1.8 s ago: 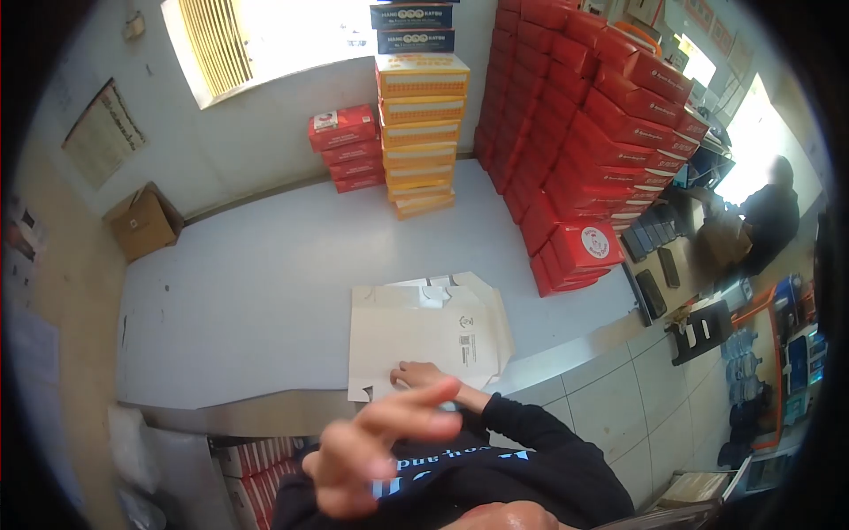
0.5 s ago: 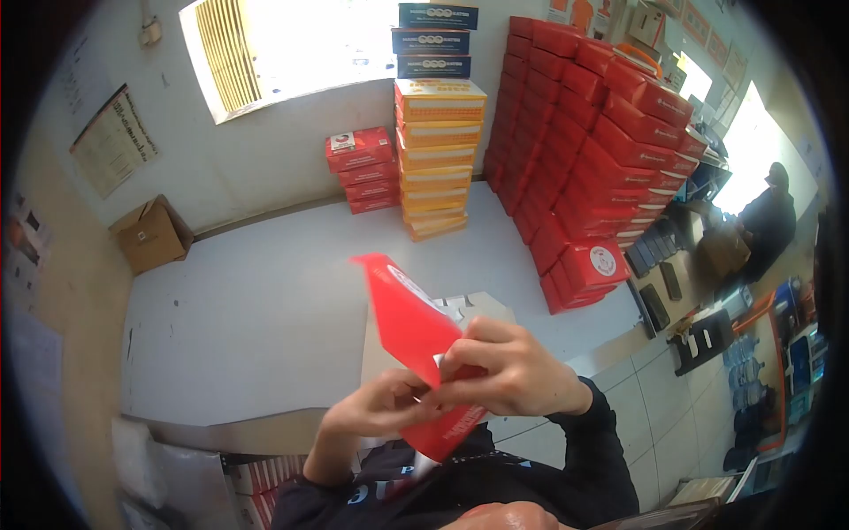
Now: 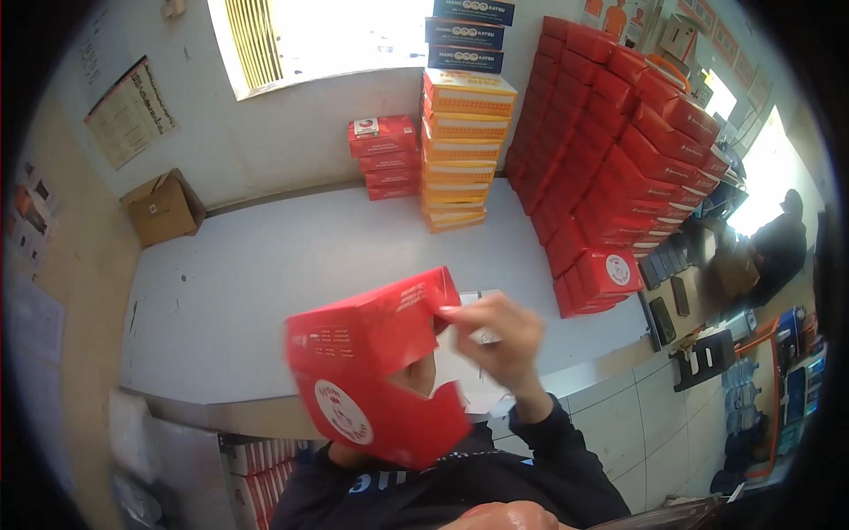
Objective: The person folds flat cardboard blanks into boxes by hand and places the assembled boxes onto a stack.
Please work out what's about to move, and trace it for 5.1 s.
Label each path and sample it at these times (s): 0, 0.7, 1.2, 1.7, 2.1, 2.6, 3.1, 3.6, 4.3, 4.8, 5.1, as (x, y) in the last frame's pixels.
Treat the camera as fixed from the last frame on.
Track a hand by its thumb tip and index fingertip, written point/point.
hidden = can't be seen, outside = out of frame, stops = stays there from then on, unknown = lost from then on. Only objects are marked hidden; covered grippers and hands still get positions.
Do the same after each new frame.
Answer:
red cardboard food box: (375, 371) (436, 329) (426, 376) (390, 337) (376, 363) (464, 358) (431, 356) (457, 386) (411, 337) (402, 333) (453, 394)
left hand: (407, 337)/(389, 311) (394, 389)/(413, 374) (438, 388)/(447, 373) (408, 332)/(401, 315) (418, 349)/(412, 333) (422, 453)/(446, 415) (430, 395)/(418, 313) (483, 425)/(473, 325) (380, 329)/(435, 326) (379, 348)/(412, 329) (450, 385)/(435, 336)
right hand: (451, 332)/(451, 314) (494, 295)/(487, 290) (466, 367)/(473, 357) (423, 361)/(434, 333) (437, 376)/(434, 367) (489, 356)/(500, 326) (467, 351)/(455, 306) (477, 396)/(423, 366) (446, 381)/(443, 360) (449, 354)/(459, 305) (439, 388)/(446, 344)

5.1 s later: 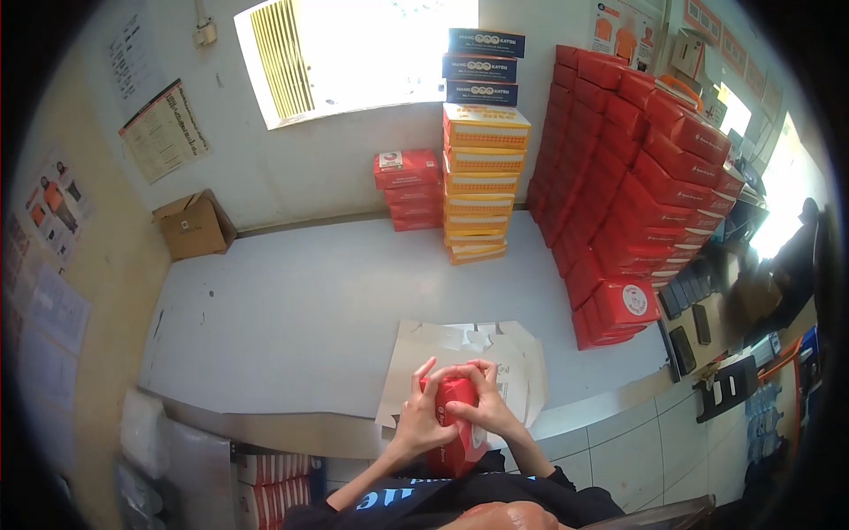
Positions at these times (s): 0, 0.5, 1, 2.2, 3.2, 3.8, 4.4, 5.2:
red cardboard food box: (455, 417) (467, 415) (502, 363) (637, 292) stops
red cardboard food box: (458, 364) (458, 364) (458, 364) (460, 372) (435, 377) (363, 368) (439, 366) (396, 395)
left hand: (455, 409)/(442, 362) (471, 446)/(452, 378) (473, 386)/(424, 363) (429, 378)/(412, 360) (453, 407)/(464, 391) (417, 361)/(407, 337) (412, 393)/(426, 372) (447, 407)/(455, 395)
right hand: (444, 411)/(455, 370) (467, 468)/(487, 389) (505, 411)/(564, 359) (427, 423)/(421, 406) (474, 394)/(471, 388) (477, 350)/(489, 347) (505, 323)/(498, 304) (447, 397)/(446, 392)

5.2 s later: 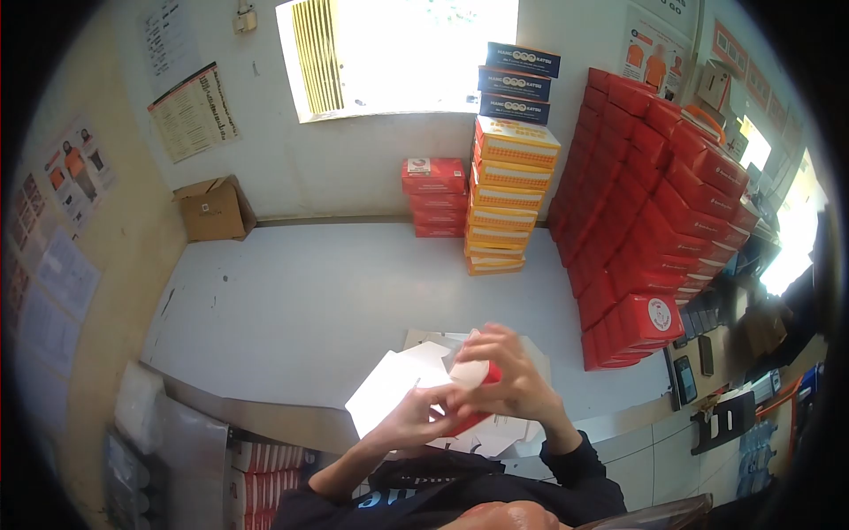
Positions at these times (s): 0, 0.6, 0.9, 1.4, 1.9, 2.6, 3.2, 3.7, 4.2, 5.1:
red cardboard food box: (424, 391) (395, 358) (421, 372) (458, 431) (462, 389) (449, 393) (431, 353) (475, 387) (474, 426) (523, 367)
left hand: (460, 411)/(468, 400) (425, 359)/(424, 351) (435, 366)/(431, 344) (439, 462)/(489, 373) (458, 442)/(452, 355) (456, 438)/(430, 340) (388, 350)/(430, 337) (451, 396)/(462, 378) (483, 431)/(474, 378) (476, 361)/(451, 326)
right hand: (463, 401)/(463, 395) (453, 387)/(452, 379) (465, 398)/(477, 377) (506, 421)/(493, 389) (501, 418)/(479, 417) (520, 444)/(479, 431) (464, 386)/(463, 372) (477, 374)/(505, 326) (469, 414)/(486, 369) (550, 409)/(592, 354)

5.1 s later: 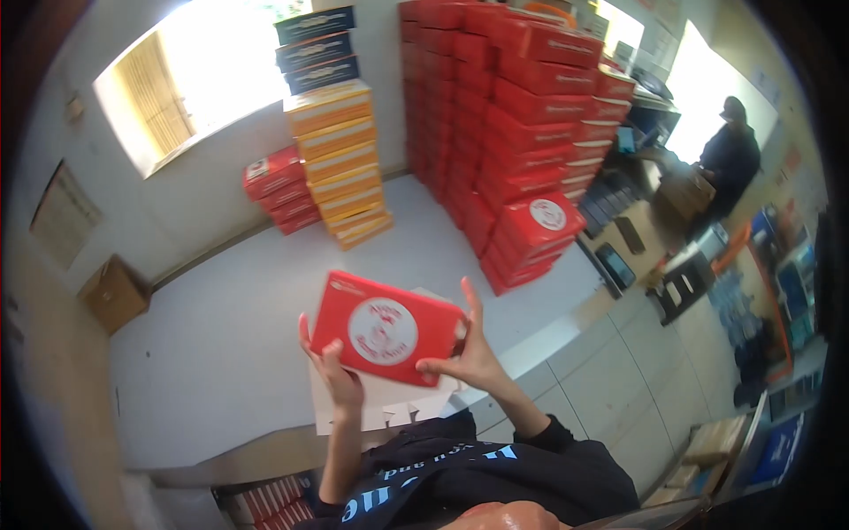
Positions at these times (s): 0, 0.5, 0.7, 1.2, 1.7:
red cardboard food box: (387, 330) (552, 205) stops
red and white cardboard box blank: (378, 397) (378, 397) (378, 397) (381, 356) (377, 355)
left hand: (338, 342)/(306, 317) (442, 329)/(396, 274) (369, 322)/(335, 299) (301, 371)/(283, 355) (367, 403)/(361, 400)
right hand: (422, 368)/(462, 288) (570, 234)/(560, 212) (567, 240)/(556, 218) (384, 415)/(368, 392) (380, 364)/(375, 357)

